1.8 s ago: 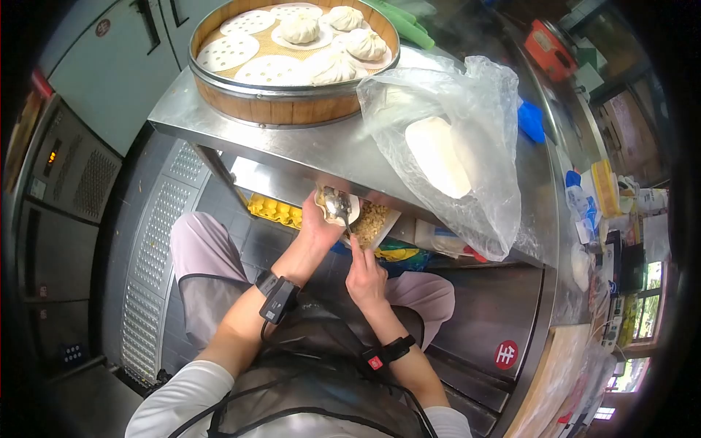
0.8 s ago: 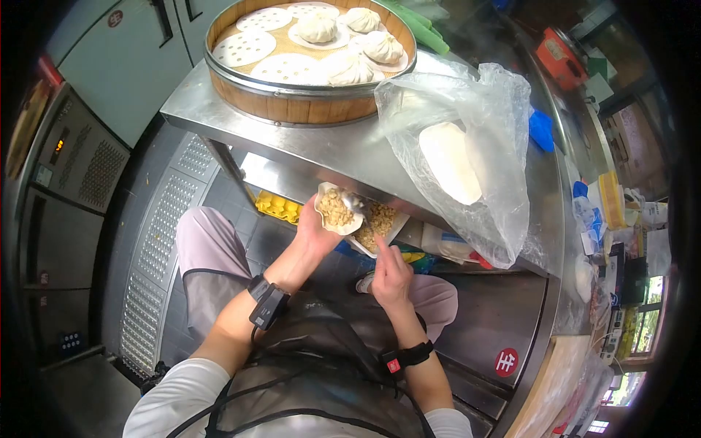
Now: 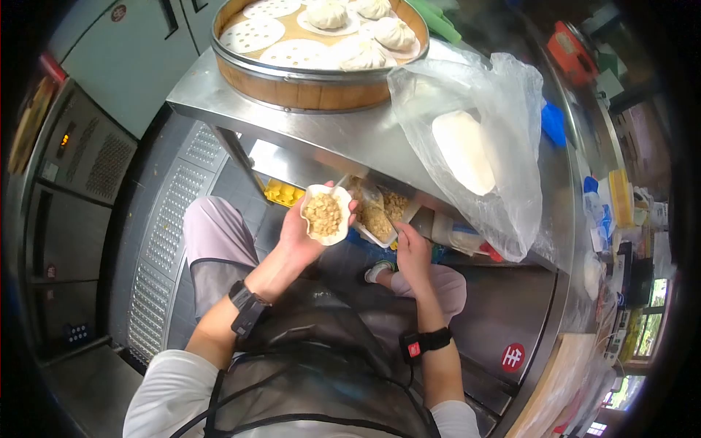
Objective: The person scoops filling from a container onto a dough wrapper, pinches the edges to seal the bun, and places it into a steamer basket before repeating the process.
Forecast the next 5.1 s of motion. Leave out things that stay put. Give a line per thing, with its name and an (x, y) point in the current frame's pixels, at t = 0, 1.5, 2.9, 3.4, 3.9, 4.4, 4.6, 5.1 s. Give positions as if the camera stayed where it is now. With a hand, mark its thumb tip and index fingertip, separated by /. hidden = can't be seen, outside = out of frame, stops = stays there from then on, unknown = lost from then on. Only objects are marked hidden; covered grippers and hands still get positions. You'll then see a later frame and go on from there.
dough wrapper filled and pleated into a bun: (325, 215) (330, 215) (342, 234) (347, 266) (344, 286) (356, 288) (359, 291) (358, 297)
metal spoon: (384, 214) (388, 214) (375, 221) (376, 227) stops
left hand: (312, 191)/(332, 184) (315, 199)/(335, 193) (331, 208)/(355, 211) (339, 232)/(367, 247) (361, 280)/(365, 276) (370, 270)/(378, 271) (373, 277)/(382, 275) (373, 281)/(384, 285)
right hand: (402, 234)/(398, 222) (405, 236)/(396, 229) (387, 235)/(388, 229) (371, 264)/(377, 261) (370, 285)/(373, 281) (386, 283)/(391, 280) (385, 283)/(389, 280) (383, 291)/(385, 285)

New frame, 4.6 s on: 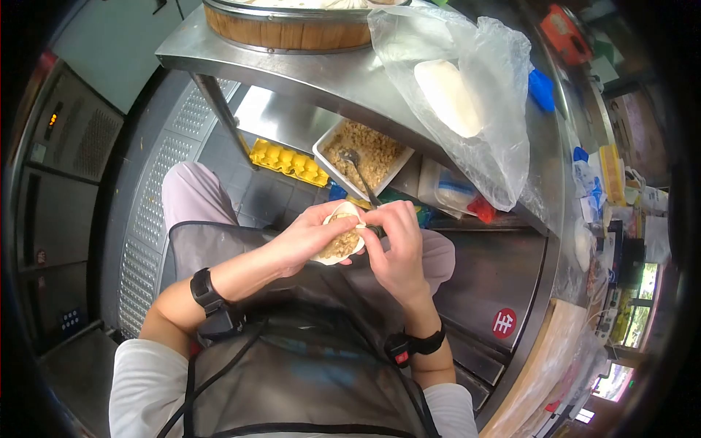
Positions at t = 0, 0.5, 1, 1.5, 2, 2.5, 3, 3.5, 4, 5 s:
dough wrapper filled and pleated into a bun: (341, 235) (339, 243) (332, 257) (322, 234) (325, 233) (326, 224) (331, 229) (335, 223) (335, 222) (345, 232)
left hand: (355, 221)/(365, 221) (355, 224)/(367, 230) (352, 238)/(364, 245) (337, 231)/(344, 219) (338, 230)/(347, 226) (336, 212)/(348, 207) (340, 230)/(350, 223) (342, 215)/(353, 208) (340, 213)/(354, 208) (347, 228)/(362, 227)
right hand: (368, 227)/(372, 222) (366, 236)/(367, 228) (361, 244)/(365, 236) (344, 241)/(350, 236) (339, 239)/(346, 232) (343, 237)/(351, 233) (348, 238)/(352, 228) (347, 232)/(358, 231) (351, 229)/(356, 229) (359, 234)/(365, 226)

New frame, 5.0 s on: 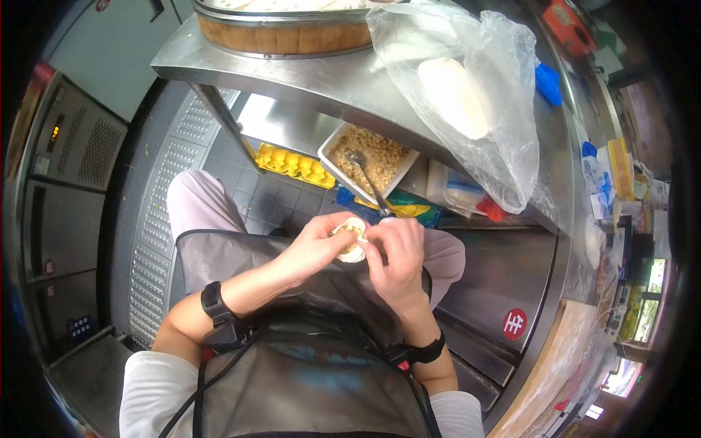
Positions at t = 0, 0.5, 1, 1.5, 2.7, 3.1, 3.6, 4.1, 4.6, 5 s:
dough wrapper filled and pleated into a bun: (352, 240) (352, 239) (352, 226) (352, 227) (361, 229) (361, 228) (360, 230) (363, 237) stops
left hand: (354, 236)/(369, 234) (360, 226)/(374, 209) (359, 220)/(373, 204) (362, 222)/(373, 214) (364, 218)/(379, 213) (365, 221)/(381, 213) (367, 225)/(381, 217) (366, 234)/(386, 226) (372, 226)/(389, 212) (367, 236)/(388, 220)

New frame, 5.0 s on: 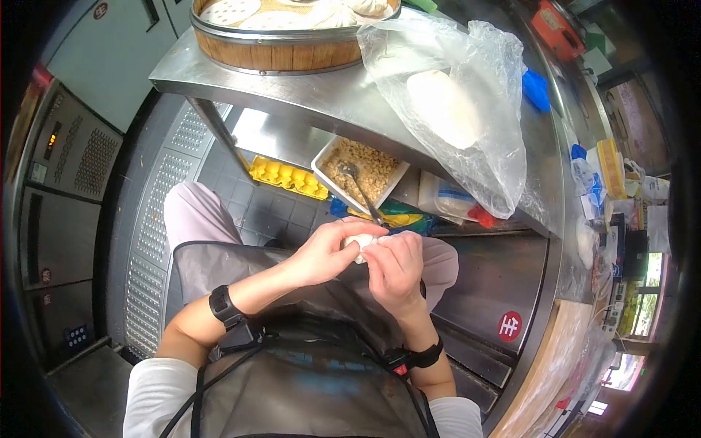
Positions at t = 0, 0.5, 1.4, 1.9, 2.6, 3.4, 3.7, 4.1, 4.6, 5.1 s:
dough wrapper filled and pleated into a bun: (361, 246) (353, 241) (338, 256) (334, 248) (358, 254) (388, 261) (388, 269) (413, 205) outside (262, 22)
left hand: (361, 245)/(381, 229) (359, 212)/(378, 221) (361, 218)/(375, 228) (343, 196)/(365, 224) (349, 209)/(356, 233) (308, 203)/(327, 191) (245, 179)/(270, 178) (210, 164)/(239, 170) (180, 149)/(206, 153) (183, 149)/(209, 150)
right hand: (369, 251)/(373, 245) (368, 243)/(374, 241) (359, 259)/(356, 254) (349, 251)/(353, 246) (342, 278)/(345, 270) (420, 231)/(400, 229) (417, 245)/(398, 232) (454, 168)/(410, 173) outside (252, 13)/(248, 15)

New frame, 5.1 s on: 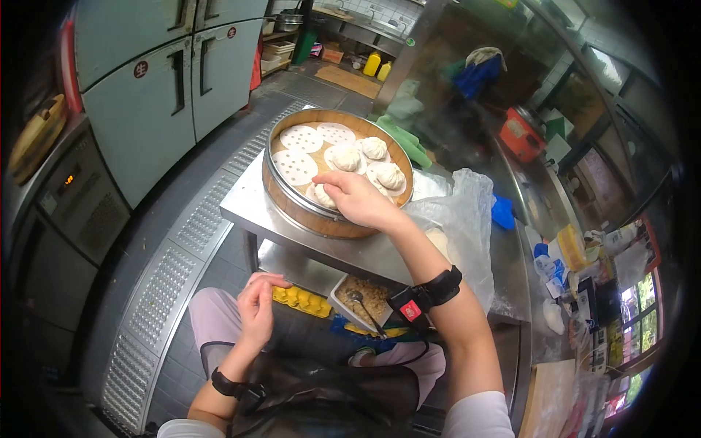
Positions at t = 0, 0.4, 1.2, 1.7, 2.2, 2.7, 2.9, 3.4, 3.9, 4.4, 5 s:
round dough wrapper: hidden hidden (439, 257) (397, 316) (376, 338) (351, 335) (339, 332) (333, 338) (330, 317) (344, 319) (350, 327)
left hand: (269, 283)/(284, 286) (294, 288)/(307, 294) (399, 310)/(405, 312) (377, 298)/(400, 297) (381, 346)/(364, 310) (340, 321)/(362, 313) (322, 315)/(347, 303) (322, 320)/(345, 310) (320, 301)/(340, 298) (334, 304)/(353, 303) (343, 313)/(361, 312)
right hand: (325, 187)/(316, 182) (411, 289)/(398, 292) (461, 245)/(458, 245) (434, 324)/(447, 305) (396, 339)/(378, 328) (384, 324)/(381, 316) (381, 319)/(385, 312) (369, 310)/(368, 311) (391, 291)/(396, 274) (394, 285)/(396, 276) (396, 317)/(388, 313)

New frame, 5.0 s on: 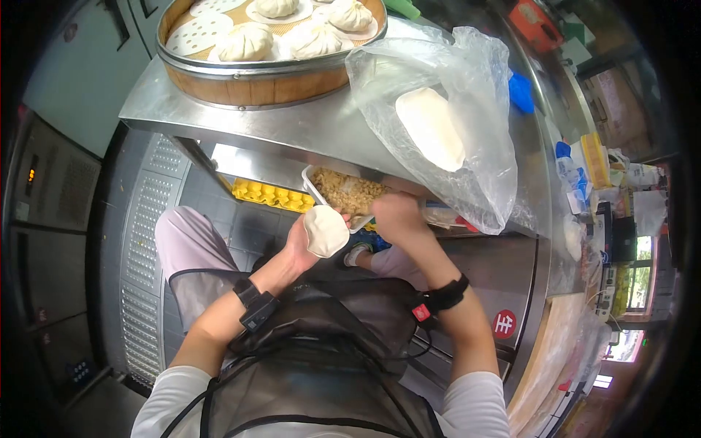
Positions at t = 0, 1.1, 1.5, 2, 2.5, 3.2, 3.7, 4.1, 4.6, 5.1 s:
metal spoon: hidden hidden (351, 202) (372, 200) (356, 197) (353, 200) (351, 200) (350, 200) (355, 197) (349, 207)
round dough wrapper: (325, 231) (309, 212) (311, 212) (311, 203) (334, 187) (334, 189) (330, 188) (327, 186) (329, 187) (325, 184)
left hand: (315, 212)/(337, 210) (296, 195)/(319, 190) (296, 194)/(316, 189) (293, 192)/(313, 181) (313, 167)/(336, 159) (315, 168)/(335, 161) (310, 169)/(332, 160) (311, 164)/(332, 154) (307, 165)/(329, 158) (304, 166)/(322, 156)
right hand: (383, 216)/(373, 210) (382, 198)/(376, 188) (366, 209)/(356, 201) (386, 209)/(378, 203) (370, 227)/(366, 205) (374, 232)/(369, 212) (372, 231)/(364, 212) (368, 230)/(362, 211) (383, 229)/(373, 209) (369, 230)/(361, 215)

